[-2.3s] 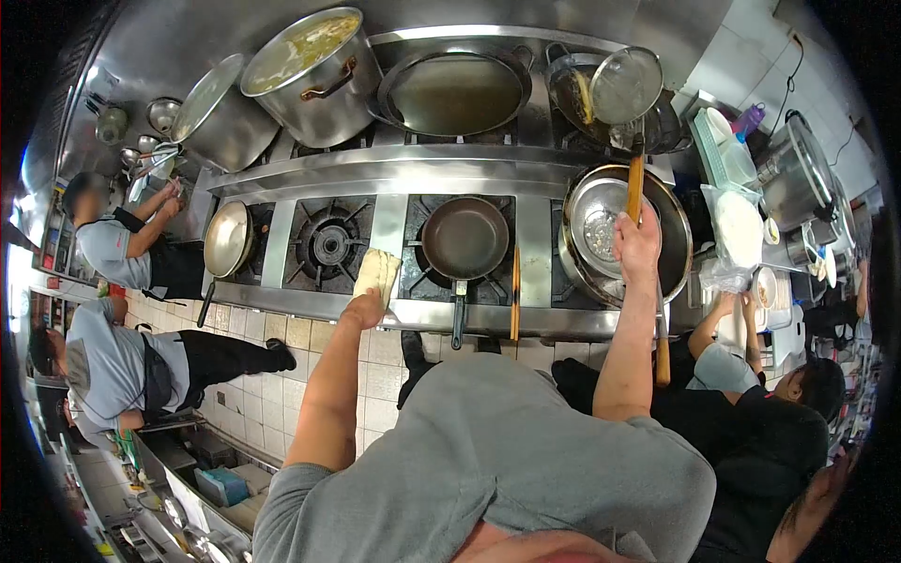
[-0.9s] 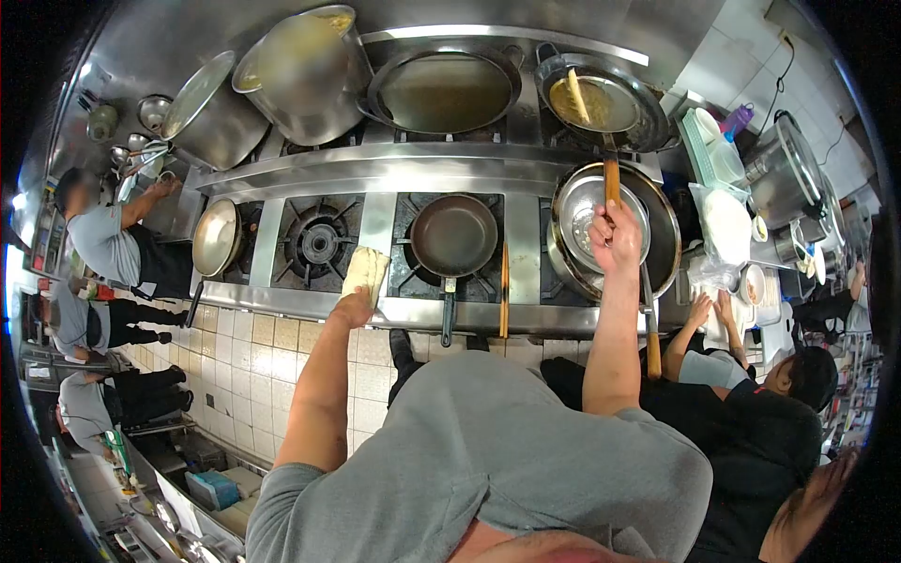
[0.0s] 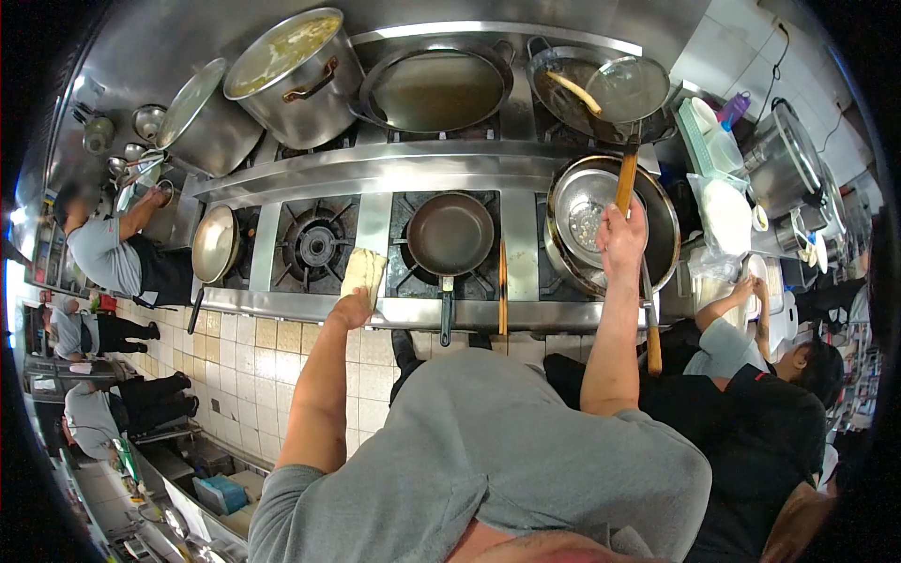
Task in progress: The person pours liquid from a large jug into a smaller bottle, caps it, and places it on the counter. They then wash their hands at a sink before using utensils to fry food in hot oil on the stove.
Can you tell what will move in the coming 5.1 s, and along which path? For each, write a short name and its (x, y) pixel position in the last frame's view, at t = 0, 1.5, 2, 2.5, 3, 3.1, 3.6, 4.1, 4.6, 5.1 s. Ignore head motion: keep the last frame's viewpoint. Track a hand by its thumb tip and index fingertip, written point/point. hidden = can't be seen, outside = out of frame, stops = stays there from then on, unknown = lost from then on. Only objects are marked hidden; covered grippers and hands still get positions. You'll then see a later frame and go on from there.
mesh skimmer with wooden handle: (629, 94) (605, 90) (593, 101) (617, 91) (591, 74) (582, 73) (595, 79) (620, 94) (594, 104) (588, 100)
golden spring roll: (574, 93) (560, 96) (552, 92) (557, 94) (557, 94) (557, 94) (557, 94) (557, 94) (572, 93) (584, 93)
left hand: (367, 304)/(362, 288) (367, 302)/(363, 292) (365, 301)/(362, 291) (366, 303)/(362, 292) (365, 301)/(364, 295) (366, 302)/(364, 296) (368, 304)/(363, 294) (369, 301)/(362, 297) (368, 308)/(367, 295) (381, 414)/(378, 405)
right hand: (611, 203)/(617, 190) (601, 201)/(607, 186) (606, 195)/(605, 191) (606, 197)/(613, 185) (598, 199)/(605, 180) (590, 200)/(599, 178) (593, 202)/(603, 180) (611, 205)/(621, 187) (608, 189)/(603, 183) (643, 211)/(671, 199)

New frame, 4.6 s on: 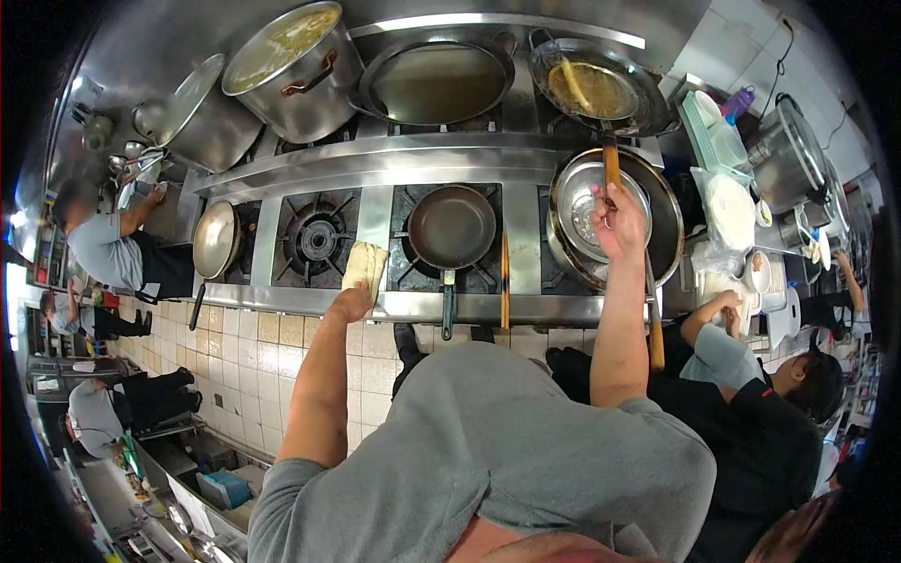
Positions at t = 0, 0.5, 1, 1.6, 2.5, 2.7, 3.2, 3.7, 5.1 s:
golden spring roll: (574, 84) (586, 85) (586, 85) (586, 85) (586, 85) (586, 85) (586, 85) (586, 85) (600, 85)
left hand: (370, 302)/(368, 289) (382, 408)/(379, 400) (386, 507)/(388, 487) (305, 464)/(317, 454) (330, 429)/(336, 420) (331, 426)/(338, 418) (309, 411)/(311, 406) (319, 406)/(320, 401) (370, 305)/(363, 281)
right hand: (611, 183)/(606, 176) (646, 205)/(675, 193) (526, 244)/(551, 210) (426, 299)/(421, 291) (442, 445)/(442, 437) (403, 408)/(402, 402) (423, 406)/(431, 404) (458, 409)/(462, 409) (588, 162)/(584, 168)

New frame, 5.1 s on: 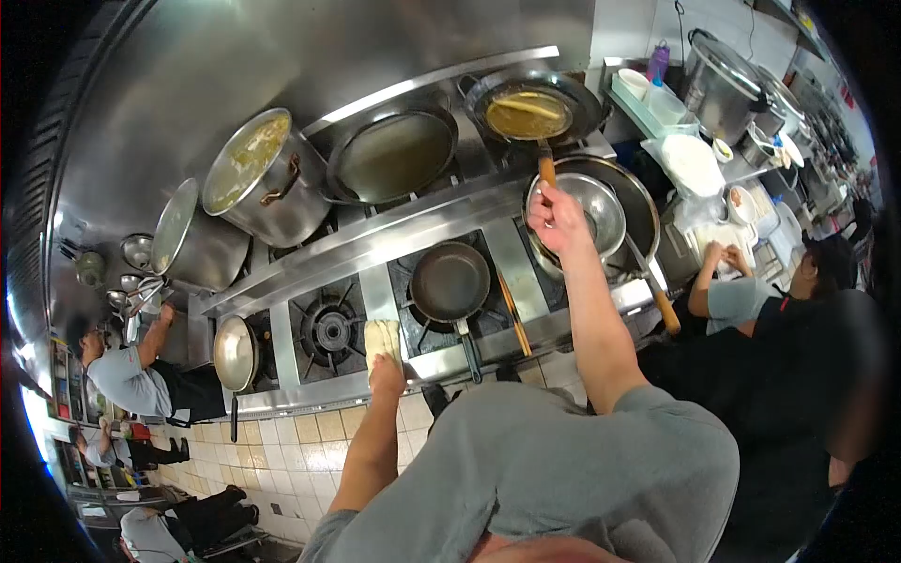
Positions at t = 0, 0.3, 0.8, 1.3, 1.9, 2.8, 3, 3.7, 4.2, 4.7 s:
mesh skimmer with wooden handle: (532, 120) (531, 117) (517, 135) (517, 135) (517, 135) (517, 135) (517, 135) (533, 110) (535, 87) (504, 94)
golden spring roll: (528, 108) (529, 107) (516, 126) (516, 126) (516, 126) (516, 126) (516, 126) (500, 120) stops
left hand: (398, 376)/(385, 356) (404, 383)/(384, 354) (394, 367)/(386, 358) (398, 375)/(384, 354) (395, 373)/(381, 349) (396, 369)/(381, 351) (396, 364)/(382, 355) stops
right hand: (542, 179)/(540, 186) (546, 179)/(545, 185) (552, 194)/(546, 198) (513, 299)/(518, 302) (521, 332)/(530, 327) (529, 263)/(521, 284) (572, 188)/(544, 200) (550, 170)/(553, 179) (561, 177)/(563, 178) (544, 181)/(546, 177)

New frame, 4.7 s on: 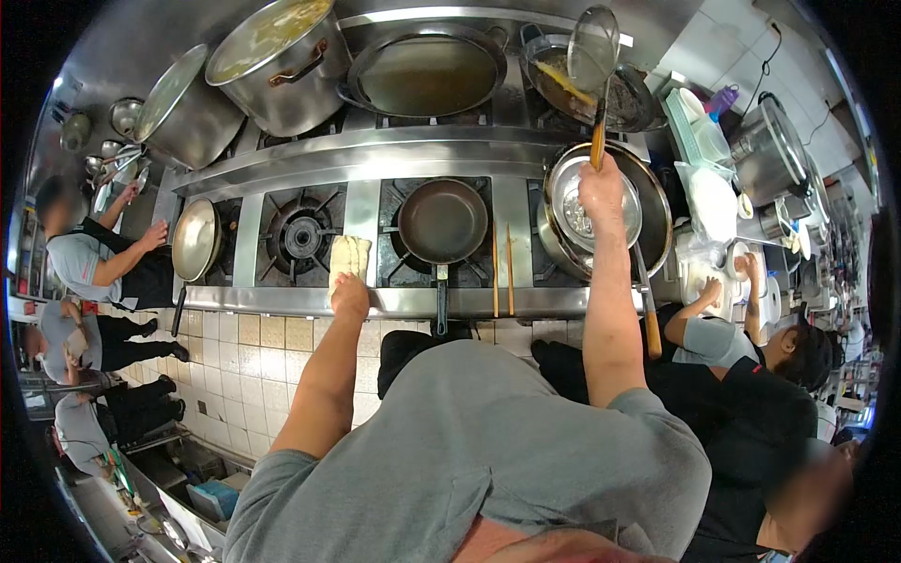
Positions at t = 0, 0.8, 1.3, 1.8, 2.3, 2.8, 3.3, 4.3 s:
mesh skimmer with wooden handle: (594, 58) (569, 60) (608, 67) (614, 80) (602, 88) (623, 78) (603, 60) (601, 73)
golden spring roll: (566, 83) (584, 96) (581, 94) (580, 93) (569, 83) (580, 84) (563, 75) (560, 80)
right hand: (586, 159)/(588, 155) (563, 154)/(567, 149) (596, 156)/(600, 151) (598, 166)/(597, 171) (594, 160)/(591, 169) (601, 157)/(602, 162) (588, 150)/(590, 152) (583, 162)/(583, 163)

